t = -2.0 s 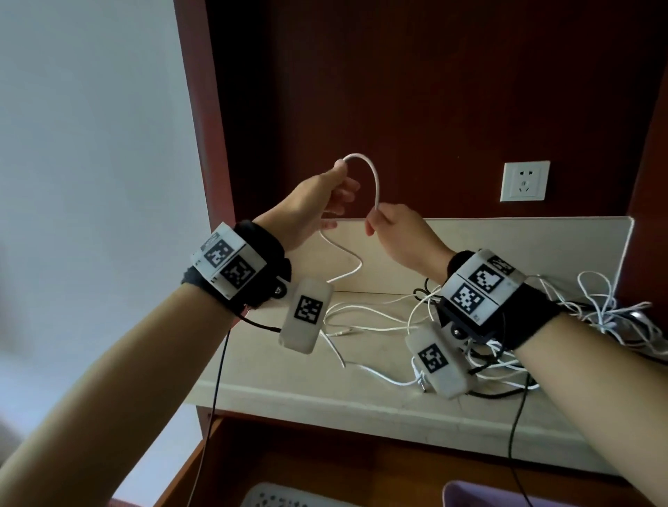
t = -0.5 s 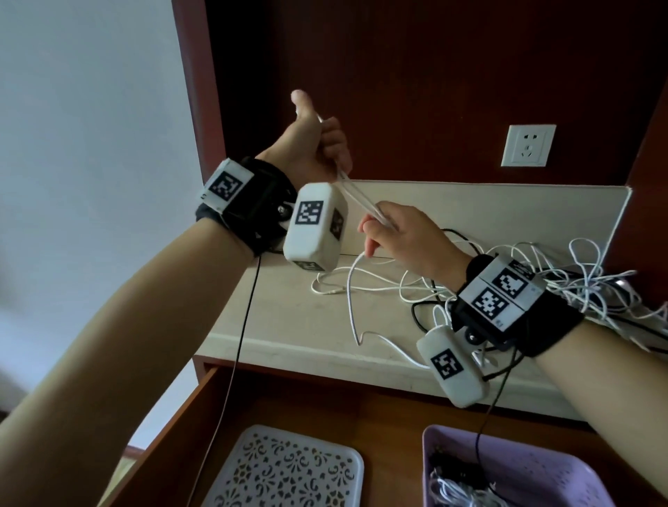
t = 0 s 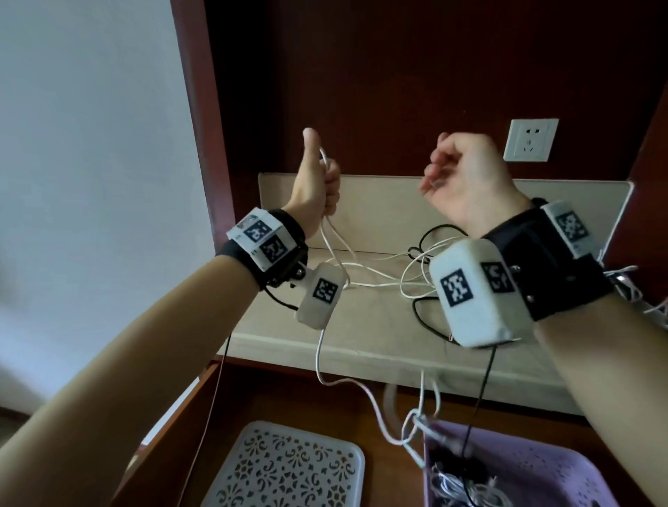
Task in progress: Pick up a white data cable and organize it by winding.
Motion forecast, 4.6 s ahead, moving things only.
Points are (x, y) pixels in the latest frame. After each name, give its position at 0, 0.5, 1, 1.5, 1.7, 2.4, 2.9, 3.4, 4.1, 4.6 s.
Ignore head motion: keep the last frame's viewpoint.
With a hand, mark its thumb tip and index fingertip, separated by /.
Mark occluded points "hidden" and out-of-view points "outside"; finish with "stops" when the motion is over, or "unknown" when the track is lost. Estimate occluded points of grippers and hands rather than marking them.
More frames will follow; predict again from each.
white data cable: (328, 225) (338, 203) (360, 175) (339, 190) (319, 218) (358, 287) (355, 270) (351, 302) (338, 300) (330, 305)
left hand: (308, 126)/(322, 175) (294, 98)/(320, 145) (313, 51)/(340, 102) (281, 65)/(309, 114) (288, 92)/(300, 131) (341, 274)/(303, 310) (323, 245)/(347, 280) (310, 246)/(325, 261) (310, 236)/(299, 248) (333, 245)/(314, 265)
right hand: (436, 154)/(437, 139) (321, 275)/(320, 259) (311, 308)/(293, 260) (326, 287)/(346, 282) (363, 267)/(367, 275) (389, 291)/(404, 292) (362, 278)/(365, 292) (361, 340)/(361, 349) (401, 333)/(403, 345) (416, 308)/(416, 323)

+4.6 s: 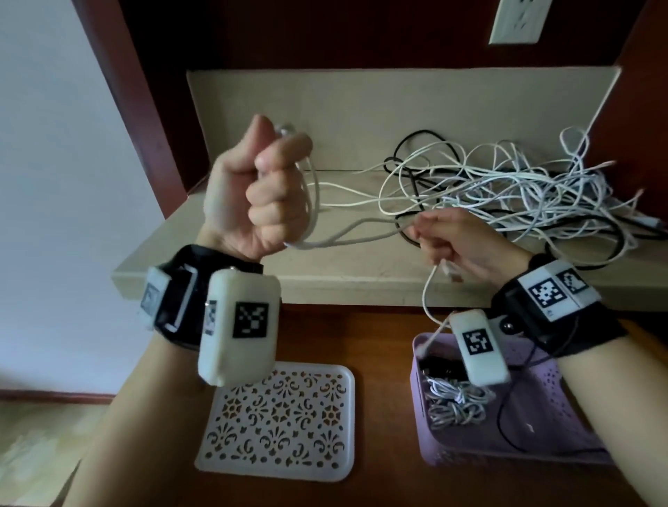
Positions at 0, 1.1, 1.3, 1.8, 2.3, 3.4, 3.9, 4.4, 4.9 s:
white data cable: (311, 225) (312, 201) (310, 194) (314, 201) (319, 229) (225, 190) (204, 171) (311, 181) (339, 202)
left hand: (314, 132)/(288, 165) (283, 151)/(306, 178) (284, 148)/(317, 171) (292, 158)/(310, 171) (264, 149)/(278, 181) (156, 134)/(166, 171) (233, 126)/(237, 171) (300, 123)/(277, 165) (376, 228)/(386, 223)
right hand: (409, 220)/(410, 238) (348, 253)/(342, 257) (349, 244)/(339, 250) (353, 234)/(350, 240) (354, 243)/(358, 238) (414, 209)/(388, 207) (330, 194)/(332, 197) (356, 197)/(377, 209) (346, 148)/(357, 160)

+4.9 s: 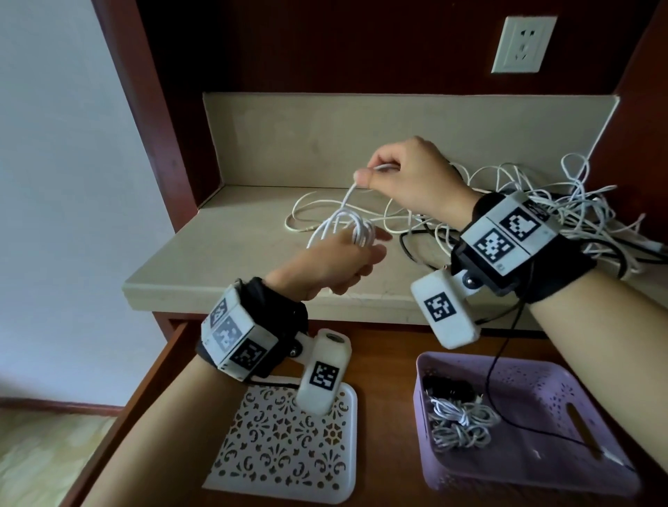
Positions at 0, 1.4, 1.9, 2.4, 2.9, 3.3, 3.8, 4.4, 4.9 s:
white data cable: (347, 222) (367, 225) (348, 223) (353, 218) (352, 217) (369, 204) (363, 225) (360, 219) (375, 243)
left hand: (383, 247)/(392, 242) (382, 222)/(392, 239) (371, 225)/(374, 220) (339, 191)/(341, 217) (359, 210)/(361, 218) (357, 202)/(377, 248) (352, 235)/(361, 236) (368, 271)/(356, 266) (370, 275)/(371, 280)
right hand: (355, 170)/(366, 181) (362, 224)/(383, 249) (359, 220)/(365, 235) (372, 221)/(369, 226) (369, 219)/(358, 222) (383, 210)/(377, 213) (380, 227)/(378, 238) (353, 229)/(357, 237) (356, 191)/(367, 218)

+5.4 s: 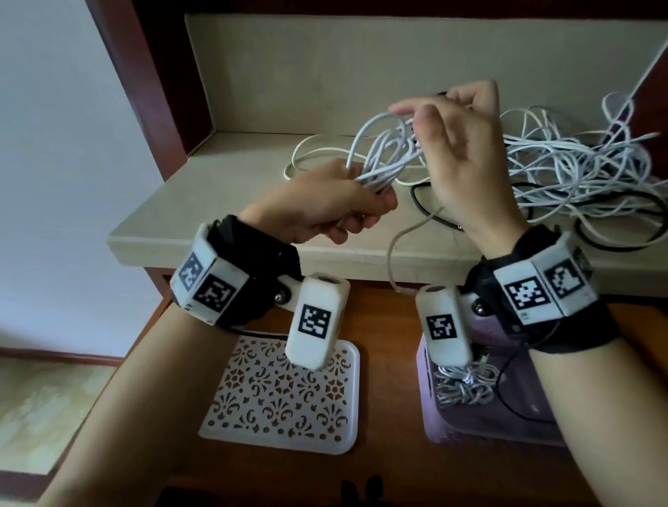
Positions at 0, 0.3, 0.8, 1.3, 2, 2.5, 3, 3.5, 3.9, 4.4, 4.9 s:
white data cable: (384, 157) (389, 176) (392, 181) (335, 130) (386, 215) (349, 162) (318, 146) (341, 140) (296, 110) (331, 150) (388, 188)
left hand: (386, 212)/(386, 210) (409, 226)/(391, 228) (428, 220)/(419, 225) (350, 128)/(339, 164) (391, 205)/(362, 239) (365, 134)/(377, 186) (312, 122)/(317, 170) (333, 107)/(353, 162) (305, 91)/(313, 132) (309, 111)/(334, 169) (382, 192)/(375, 210)
right hand: (425, 101)/(393, 100) (402, 111)/(403, 148) (395, 150)/(407, 170) (420, 162)/(408, 172) (365, 137)/(363, 148) (351, 167)/(349, 182) (359, 199)/(355, 200) (375, 193)/(358, 212) (387, 169)/(374, 207) (352, 197)/(357, 211) (372, 163)/(383, 167)

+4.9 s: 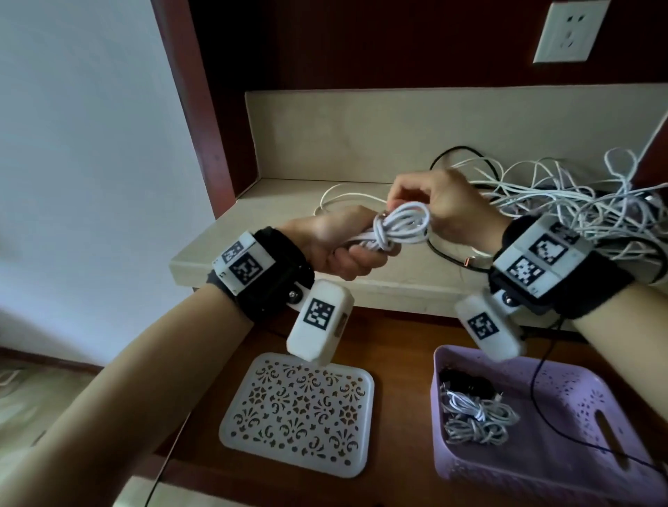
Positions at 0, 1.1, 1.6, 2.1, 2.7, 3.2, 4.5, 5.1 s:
white data cable: (390, 229) (372, 240) (372, 235) (372, 276) (392, 223) (395, 241) (380, 267) (375, 276)
left hand: (388, 232)/(379, 246) (375, 241)/(367, 260) (355, 221)/(363, 239) (368, 277)/(364, 282) (369, 186)/(376, 224) (406, 247)/(392, 249) (379, 255)/(404, 265) (372, 265)/(392, 284)
right hand: (377, 209)/(386, 212) (373, 230)/(375, 244) (388, 262)/(387, 274) (363, 256)/(361, 257) (389, 207)/(389, 210) (396, 246)/(394, 248) (406, 251)/(409, 256) (390, 271)/(389, 272)

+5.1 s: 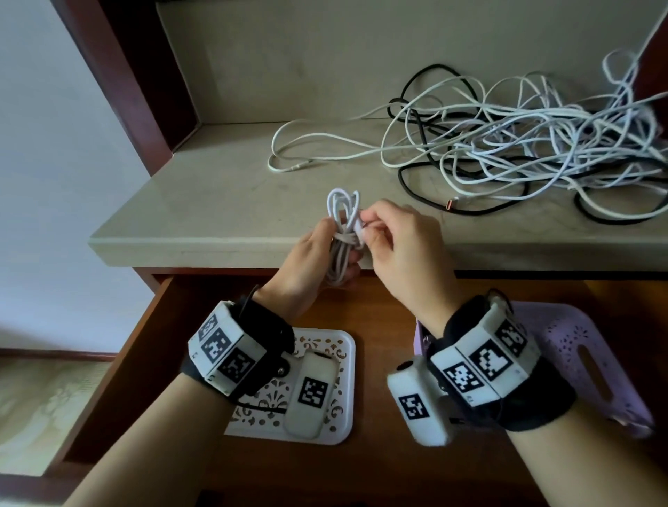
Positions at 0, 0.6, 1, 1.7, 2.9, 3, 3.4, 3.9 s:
white data cable: (343, 232) (352, 229) (356, 229) (358, 234) (478, 309) (480, 321) (474, 340) (466, 343)
left hand: (338, 220)/(364, 241) (342, 209)/(358, 196) (342, 209)/(361, 200) (350, 207)/(368, 219) (468, 325)/(473, 297) (465, 334)/(466, 307) (456, 329)/(463, 316) (441, 328)/(452, 323)
right hand: (360, 224)/(360, 226) (360, 223)/(359, 222) (361, 218)/(372, 200) (383, 213)/(366, 192) (496, 295)/(496, 303) (499, 308)/(497, 309) (494, 333)/(482, 337) (488, 335)/(477, 330)

